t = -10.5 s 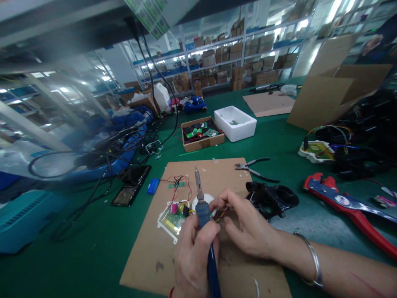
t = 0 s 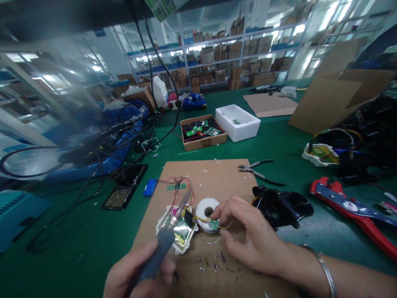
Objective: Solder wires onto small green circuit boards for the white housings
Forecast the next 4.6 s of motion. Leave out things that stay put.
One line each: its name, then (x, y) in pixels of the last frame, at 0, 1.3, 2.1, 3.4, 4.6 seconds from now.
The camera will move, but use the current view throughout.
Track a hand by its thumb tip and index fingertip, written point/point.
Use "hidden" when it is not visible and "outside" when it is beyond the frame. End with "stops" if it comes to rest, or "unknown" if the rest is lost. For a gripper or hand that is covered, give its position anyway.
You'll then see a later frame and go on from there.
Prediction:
blue-handled soldering iron: (164, 242) (188, 209) (194, 208) (202, 213) (195, 214)
left hand: (155, 262)/(159, 237) (201, 230)/(203, 223) (206, 227)/(208, 221) (210, 229)/(219, 224) (207, 230)/(211, 223)
right hand: (229, 234)/(225, 228) (226, 220)/(222, 223) (225, 225)/(225, 236) (223, 220)/(223, 228) (226, 224)/(224, 231)

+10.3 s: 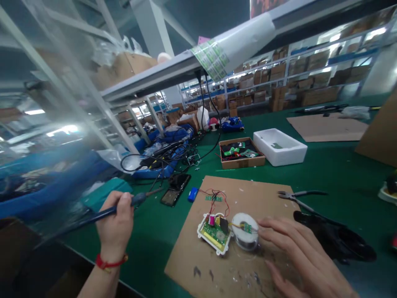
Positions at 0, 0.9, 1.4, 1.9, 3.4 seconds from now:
white housing with circuit board, wires and battery: (215, 233) (215, 233) (213, 184) hidden outside
small green circuit board: (247, 228) (248, 226) (244, 177) hidden hidden
left hand: (129, 193)/(133, 202) (212, 199)/(212, 185) unknown
right hand: (275, 257)/(259, 236) (278, 231)/(283, 245) (266, 181)/(274, 199) unknown

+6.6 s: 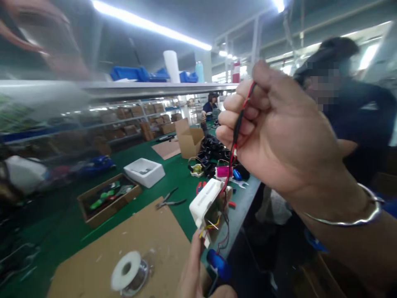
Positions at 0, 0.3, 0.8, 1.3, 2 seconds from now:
white housing with circuit board, wires and battery: (210, 207) (145, 221) (116, 227) (123, 236) (136, 235)
left hand: (218, 288)/(209, 238) (150, 249)/(162, 251) (70, 255)/(73, 262) (117, 237)/(115, 236) (137, 233)/(133, 236)
right hand: (255, 61)/(266, 109) (163, 122)/(177, 147) (147, 184)/(159, 191) (144, 217)/(146, 217) (139, 229)/(140, 228)

